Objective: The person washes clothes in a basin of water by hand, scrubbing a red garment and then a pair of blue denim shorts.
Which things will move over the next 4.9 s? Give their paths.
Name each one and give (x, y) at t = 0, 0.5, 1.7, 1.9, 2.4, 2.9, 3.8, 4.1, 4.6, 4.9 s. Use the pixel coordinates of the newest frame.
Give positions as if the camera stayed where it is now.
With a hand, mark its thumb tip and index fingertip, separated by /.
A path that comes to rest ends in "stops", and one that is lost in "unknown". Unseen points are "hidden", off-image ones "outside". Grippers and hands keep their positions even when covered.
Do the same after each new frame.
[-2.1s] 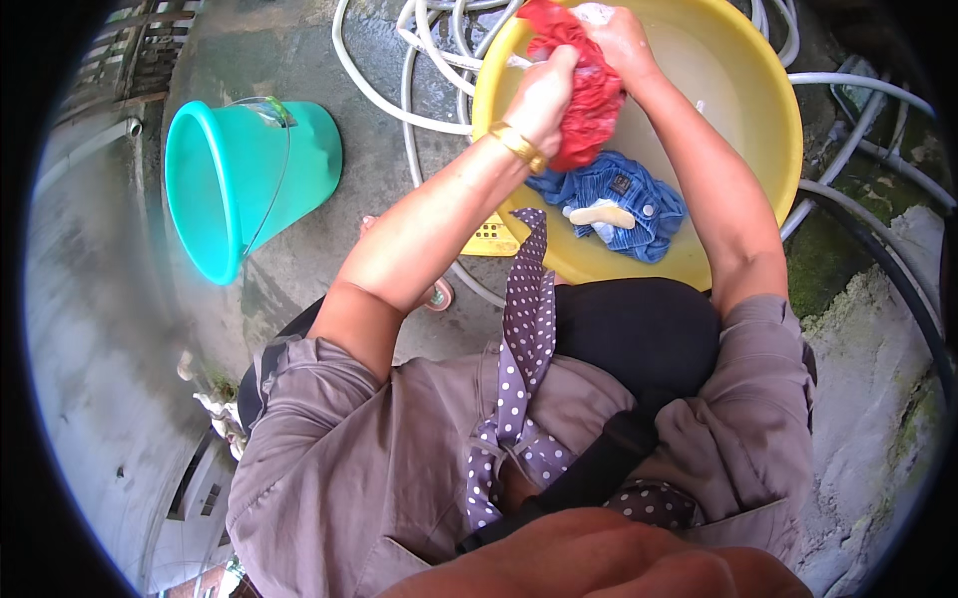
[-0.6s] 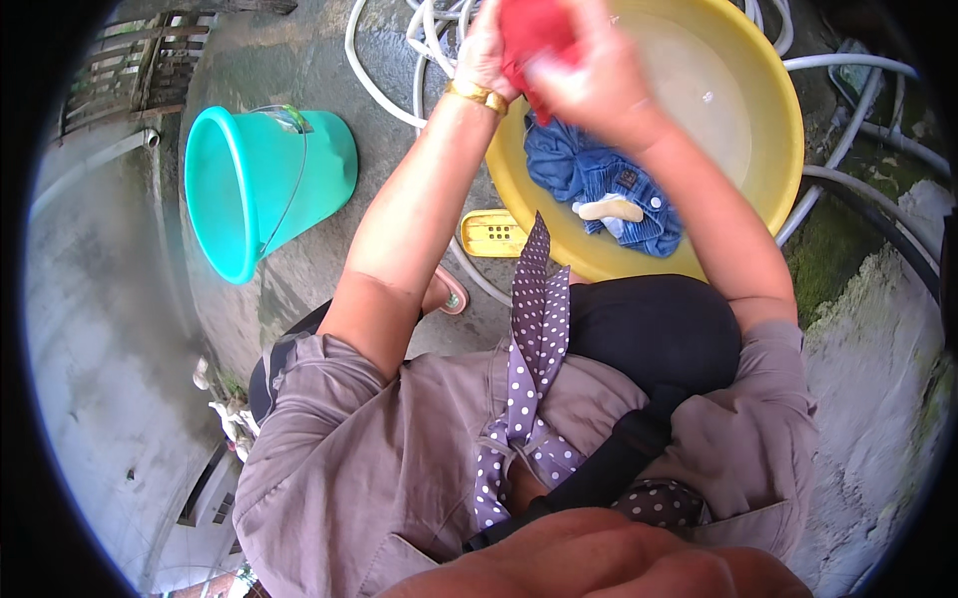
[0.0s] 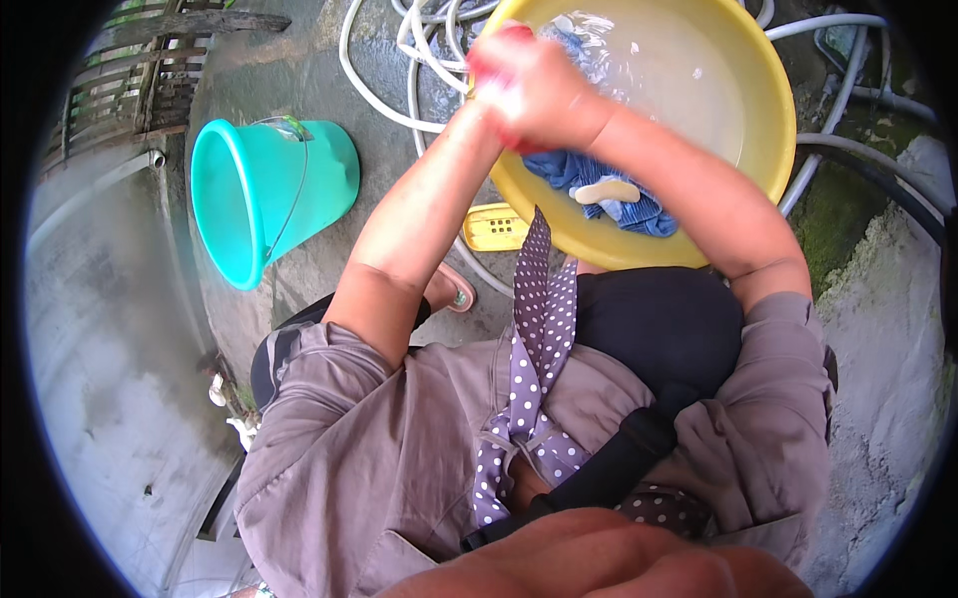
red garment: (501, 60) (612, 83) (566, 155) (548, 142) (572, 85) (579, 128) (570, 153) (601, 129) (586, 134) (590, 139)
left hand: (518, 20)/(538, 18) (547, 72)/(566, 77) (530, 59)/(550, 58) (527, 63)/(545, 58) (530, 58)/(538, 56) (465, 72)/(488, 40) (565, 83)/(579, 79) (543, 126)/(559, 109) (569, 280)/(585, 277) (550, 306)/(603, 315)
right hand: (496, 64)/(499, 43) (672, 9)/outside (517, 99)/(519, 95) (525, 80)/(536, 85) (601, 27)/(584, 30) (610, 81)/(585, 56) (574, 75)/(576, 81) (597, 54)/(597, 65) (600, 65)/(597, 71) (599, 83)/(599, 85)

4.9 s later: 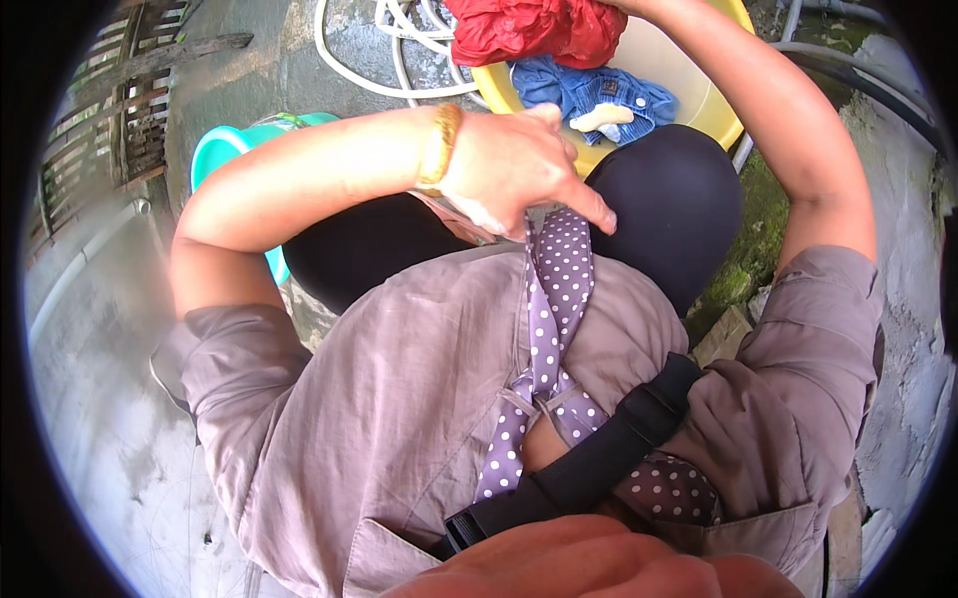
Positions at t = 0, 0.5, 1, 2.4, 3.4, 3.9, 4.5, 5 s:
red garment: (534, 30) (556, 18) (528, 19) outside (459, 6) outside outside outside
left hand: (515, 225)/(590, 224) (738, 277)/(753, 285) (615, 20)/outside outside outside outside outside outside

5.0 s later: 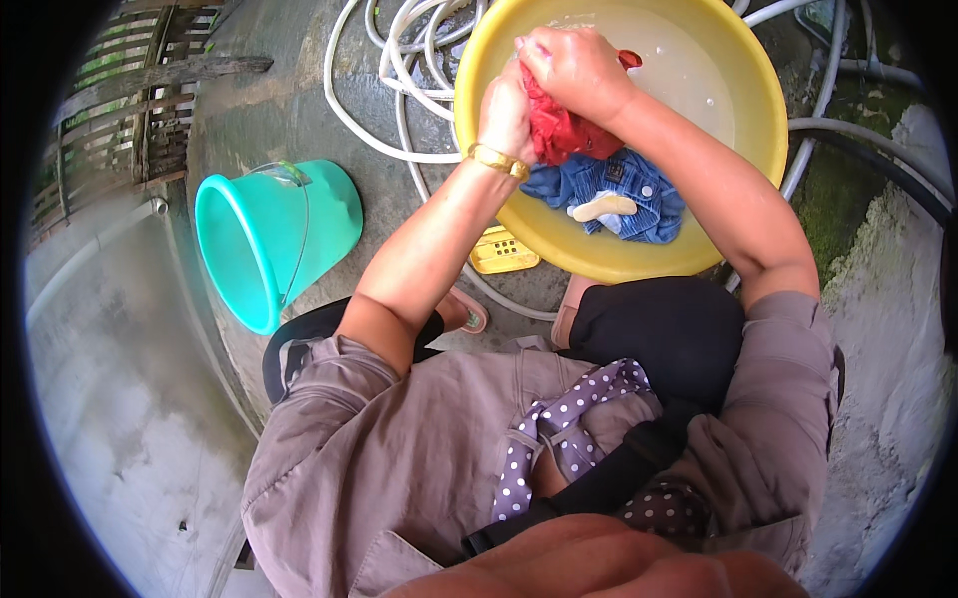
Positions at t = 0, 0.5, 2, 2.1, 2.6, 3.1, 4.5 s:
red garment: (563, 126) (566, 94) (581, 129) (626, 67) (584, 79) (611, 65) (635, 82)
left hand: (519, 43)/(548, 46) (539, 62)/(564, 55) (549, 44)/(574, 43) (538, 41)/(562, 37) outside (542, 13)/(561, 6) (561, 16)/(610, 31)
right hand: (518, 48)/(532, 54) (562, 23)/(563, 30) (554, 53)/(558, 55) (520, 85)/(521, 81) (589, 6)/(571, 3) (653, 17)/outside (677, 34)/(666, 14)

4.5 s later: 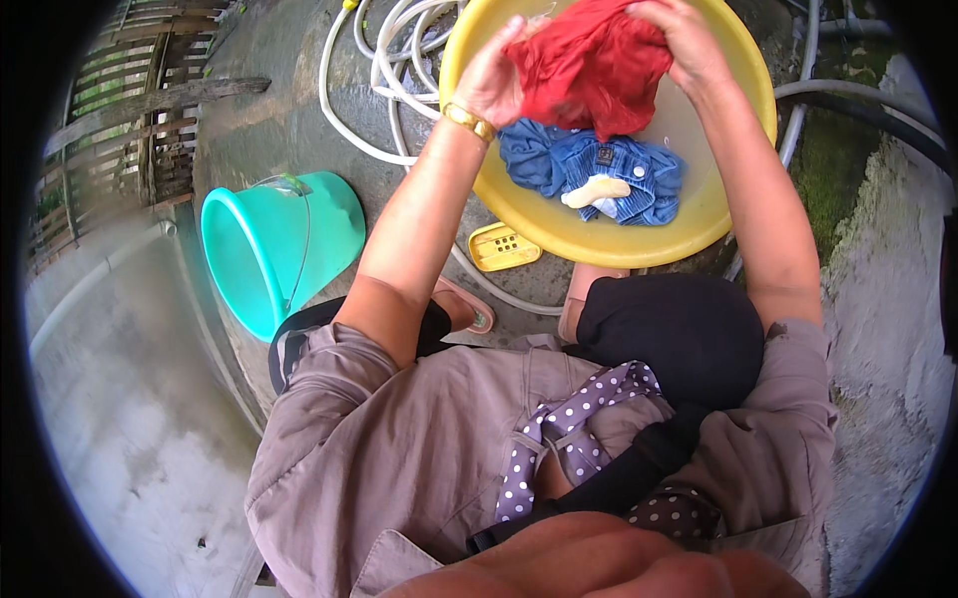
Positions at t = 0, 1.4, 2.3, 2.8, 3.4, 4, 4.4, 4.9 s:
red garment: (591, 64) (602, 65) (585, 118) (649, 47) (594, 59) (593, 100) (615, 59) (591, 57)
left hand: (507, 10)/(563, 19) (538, 19)/(573, 38) (550, 38)/(570, 39) (596, 71)/(593, 52) (544, 40)/(566, 33) (572, 44)/(588, 48) (548, 60)/(546, 50) (572, 24)/(598, 3)
right hand: (627, 10)/outside (615, 4)/outside (547, 81)/(540, 66) outside (539, 80)/(543, 76) (571, 44)/(576, 43) (688, 11)/(676, 12) (573, 62)/(579, 41)

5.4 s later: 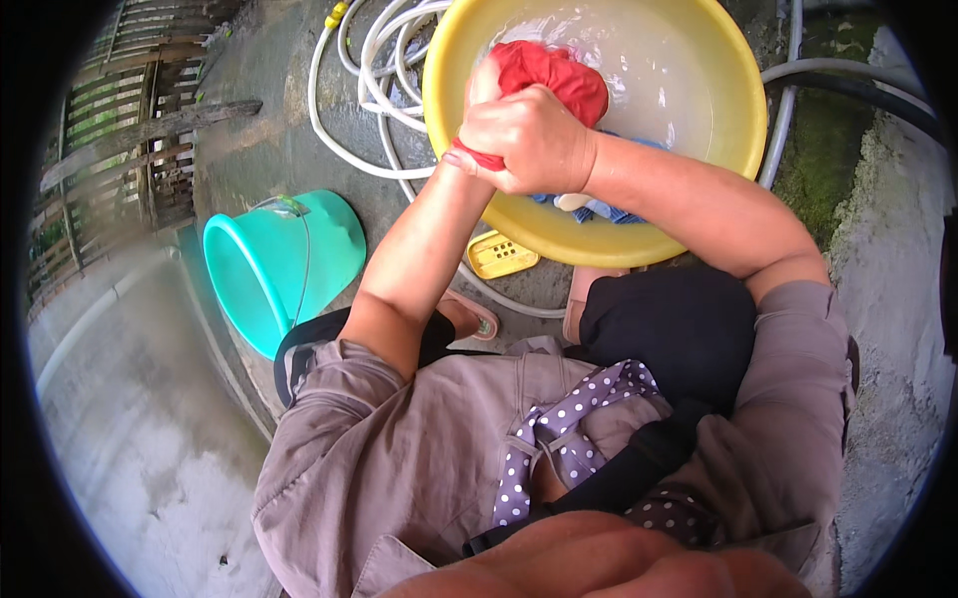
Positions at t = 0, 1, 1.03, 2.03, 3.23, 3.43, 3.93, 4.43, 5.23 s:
red garment: (546, 81) (587, 48) (567, 49) (601, 49) (582, 48) (602, 58) (574, 60) (598, 42) (558, 26)
left hand: (516, 58)/(535, 56) (534, 11)/(563, 5) (508, 0)/(556, 0) (617, 31)/(588, 23) (594, 82)/(571, 35) (579, 16)/(595, 25) outside (593, 53)/(548, 14) outside
right hand: (492, 119)/(488, 114) (577, 24)/(569, 9) (554, 23)/(545, 3) (636, 55)/(621, 22) (636, 87)/(613, 53) (608, 42)/(603, 14) (571, 31)/(568, 6) (647, 65)/(649, 30) (590, 64)/(581, 54)

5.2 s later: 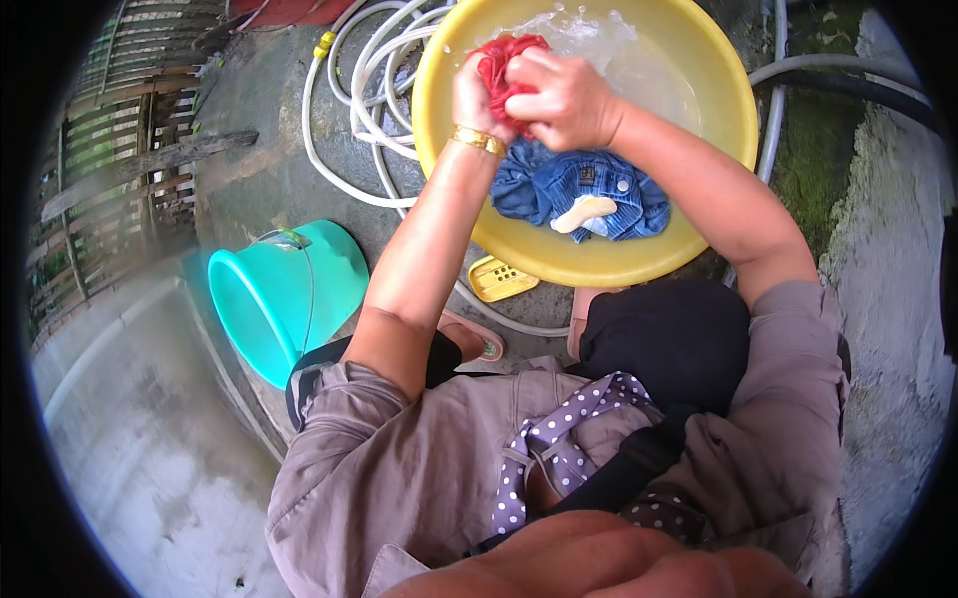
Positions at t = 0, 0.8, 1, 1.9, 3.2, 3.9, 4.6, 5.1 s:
red garment: (506, 75) (543, 99) (504, 67) (577, 70) (538, 52) (503, 39) (507, 23) (487, 102)
left hand: (489, 47)/(522, 38) (495, 47)/(536, 51) (436, 43)/(501, 36) (520, 86)/(519, 97) (516, 52)/(482, 1) (484, 80)/(509, 16) (415, 20)/outside (470, 28)/(512, 15)
right hand: (538, 111)/(526, 104) (518, 67)/(512, 58) (453, 138)/(444, 105) (624, 74)/(608, 8) (602, 12)/outside outside outside (503, 142)/(485, 137)

